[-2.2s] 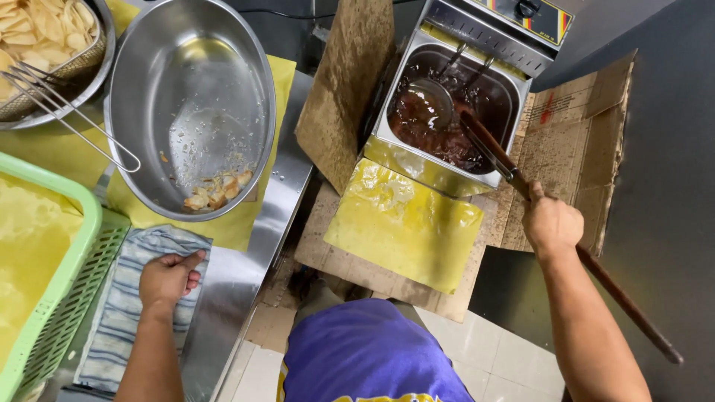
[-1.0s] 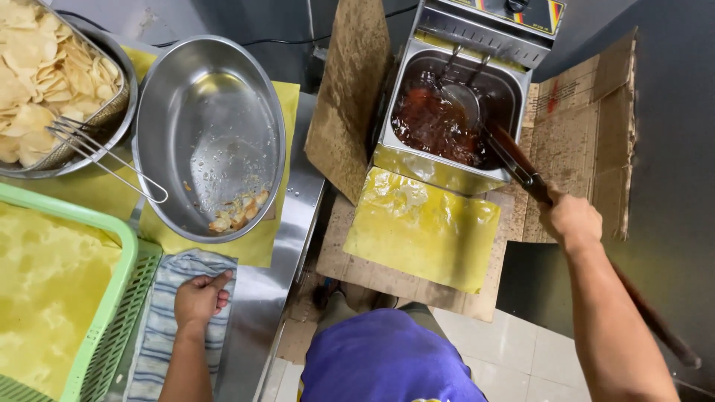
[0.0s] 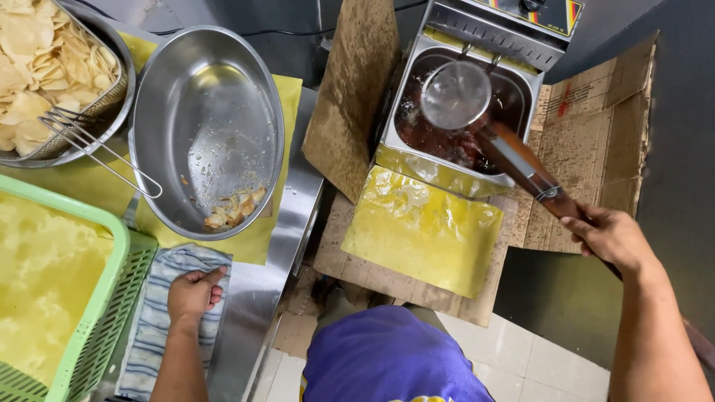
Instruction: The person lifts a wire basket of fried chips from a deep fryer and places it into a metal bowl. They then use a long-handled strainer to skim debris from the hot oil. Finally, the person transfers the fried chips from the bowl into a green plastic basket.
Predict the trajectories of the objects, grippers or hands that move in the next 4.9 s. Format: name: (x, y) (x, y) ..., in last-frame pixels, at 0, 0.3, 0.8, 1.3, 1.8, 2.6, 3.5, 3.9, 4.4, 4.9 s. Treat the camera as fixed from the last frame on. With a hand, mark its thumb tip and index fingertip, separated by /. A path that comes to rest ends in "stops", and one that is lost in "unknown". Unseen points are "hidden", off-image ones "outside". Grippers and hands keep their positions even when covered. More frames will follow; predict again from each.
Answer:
mesh strainer with long wooden handle: (542, 188) (570, 167) (574, 178) (541, 201) (527, 171) (373, 198) (499, 161) (582, 184) (565, 193) (557, 187)
right hand: (566, 220)/(570, 204) (596, 210)/(609, 187) (595, 237)/(613, 213) (552, 260)/(568, 240) (540, 249)/(550, 232) (411, 220)/(399, 195) (517, 217)/(523, 193) (598, 208)/(599, 190) (592, 214)/(590, 188) (587, 205)/(581, 183)

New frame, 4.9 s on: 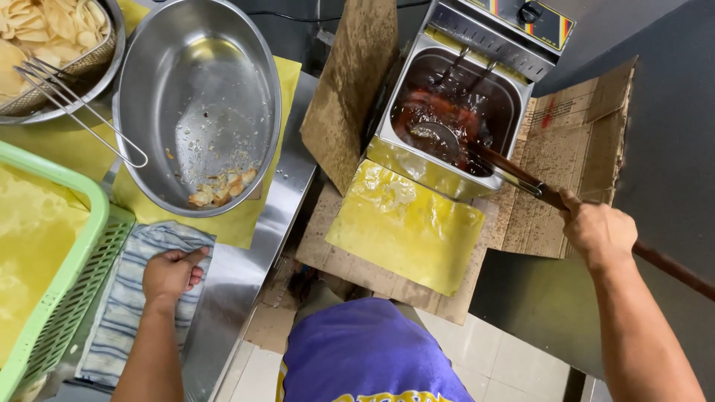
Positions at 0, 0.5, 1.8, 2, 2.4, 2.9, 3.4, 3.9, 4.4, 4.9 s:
mesh strainer with long wooden handle: (540, 191) (555, 176) (513, 166) (514, 179) (524, 202) (546, 179) (545, 187) (505, 183) (504, 209) (572, 212)
right hand: (567, 209)/(562, 188) (581, 191)/(578, 177) (528, 188)/(528, 172) (532, 196)/(532, 180) (544, 224)/(545, 203) (567, 205)/(562, 185) (562, 200)/(571, 212) (510, 199)/(519, 191) (518, 240)/(521, 238) (575, 251)/(583, 256)

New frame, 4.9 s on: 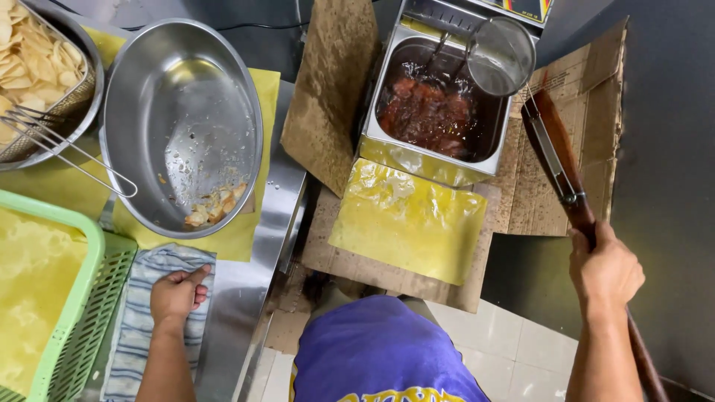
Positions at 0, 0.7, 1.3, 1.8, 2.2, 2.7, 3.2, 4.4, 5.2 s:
mesh strainer with long wooden handle: (570, 190) (510, 166) (500, 209) (498, 214) (494, 217) (485, 215) (467, 162) (308, 187) (297, 192)
left hand: (210, 269)/(201, 283) (210, 267)/(200, 283) (210, 268)/(202, 283) (210, 271)/(206, 282) (210, 269)/(204, 282) (208, 267)/(205, 283) (206, 268)/(202, 288) (201, 269)/(196, 295) (199, 271)/(191, 298)
right hand: (576, 230)/(586, 233) (532, 183)/(535, 168) (512, 249)/(516, 250) (499, 259)/(505, 258) (493, 260)/(500, 265) (486, 259)/(491, 265) (476, 247)/(486, 247) (321, 239)/(327, 230) (308, 248)/(313, 242)

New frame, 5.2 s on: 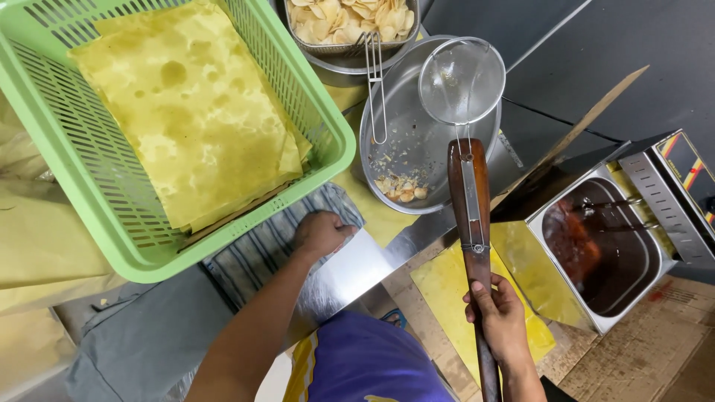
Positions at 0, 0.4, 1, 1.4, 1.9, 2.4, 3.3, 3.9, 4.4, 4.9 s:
mesh strainer with long wooden handle: (474, 229) (473, 227) (478, 209) (458, 213) (460, 229) (398, 225) (414, 234) (380, 204) stops
wire fry basket: (351, 27) (351, 27) (351, 27) (351, 27) (351, 27) (351, 27) (351, 27) (351, 27) (351, 27) outside
batch of fried chips: (349, 20) (349, 20) (349, 20) (349, 20) (349, 20) (349, 20) (349, 20) (349, 20) (349, 20) outside
left hand: (356, 227)/(337, 243) (356, 226)/(335, 241) (354, 226)/(344, 238) (356, 226)/(345, 239) (359, 228)/(341, 241) (350, 307)/(374, 304) (391, 334)/(386, 331) (285, 286)/(284, 278) (267, 270)/(271, 282) (268, 265)/(270, 288)
right hand: (475, 283)/(476, 280) (474, 279)/(474, 278) (471, 257)/(487, 231) (457, 265)/(480, 240) (474, 361)/(461, 346) (418, 401)/(406, 365) outside (449, 361)/(444, 338) (407, 150)/(408, 135) (370, 71)/(376, 80)

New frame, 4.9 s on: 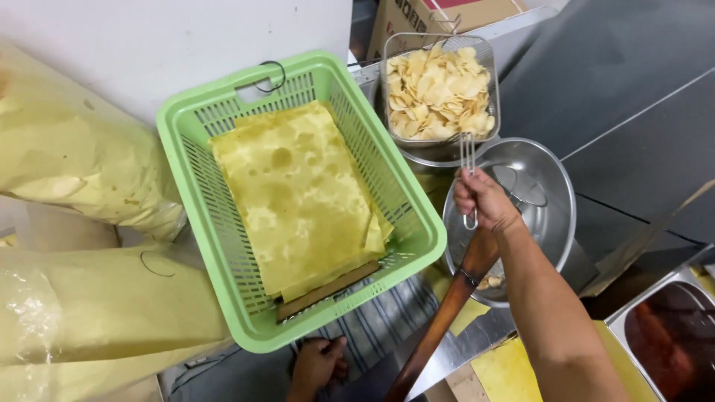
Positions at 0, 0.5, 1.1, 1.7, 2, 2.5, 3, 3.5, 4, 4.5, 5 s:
wire fry basket: (440, 94) (486, 61) (487, 82) (480, 97) (364, 147) (345, 156) (305, 132) (281, 139) (302, 169) (455, 137) (502, 113)
batch of fried chips: (439, 92) (481, 58) (478, 77) (475, 91) (365, 135) (325, 181) (305, 200) stops
left hand: (344, 338)/(344, 362) (345, 336)/(344, 357) (344, 334)/(343, 355) (350, 338)/(344, 360) (346, 339)/(345, 355) (345, 337)/(345, 353) (343, 339)/(343, 354) (343, 339)/(343, 355) (347, 338)/(338, 342) (348, 337)/(341, 347) (348, 334)/(342, 351)
right hand: (461, 173)/(466, 181) (503, 144)/(514, 152) (496, 170)/(508, 178) (519, 221)/(526, 227) (433, 263)/(434, 251) (408, 264)/(414, 255) (386, 231)/(378, 224) (395, 231)/(372, 214) (432, 247)/(408, 216) (438, 275)/(434, 268) (498, 166)/(489, 178)

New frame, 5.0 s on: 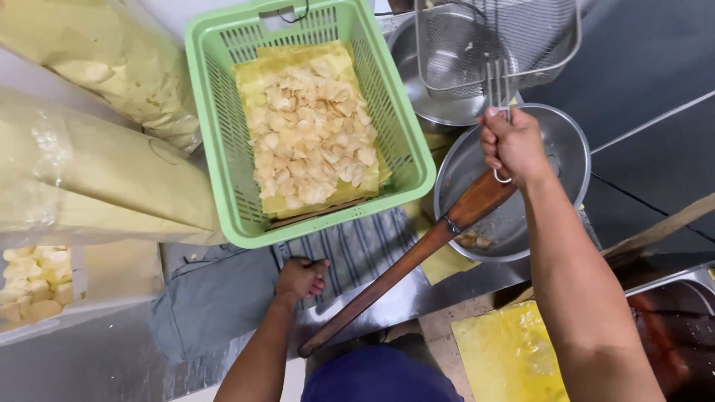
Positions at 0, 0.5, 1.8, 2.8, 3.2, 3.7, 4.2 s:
mesh strainer with long wooden handle: (447, 229) (447, 229) (447, 229) (493, 244) (553, 296) (554, 310) (545, 242)
wire fry basket: (497, 45) (571, 63) (702, 372) (664, 364) stops
left hand: (329, 263)/(322, 278) (329, 262)/(322, 279) (323, 263)/(317, 278) (431, 358)/(436, 343) (395, 320)/(399, 309) (349, 270)/(347, 279) (343, 265)/(332, 285)
right hand: (490, 108)/(480, 120) (569, 155)/(554, 167) outside (475, 242)/(494, 237) (533, 333)/(547, 324) (541, 380)/(543, 362) (548, 337)/(547, 333)

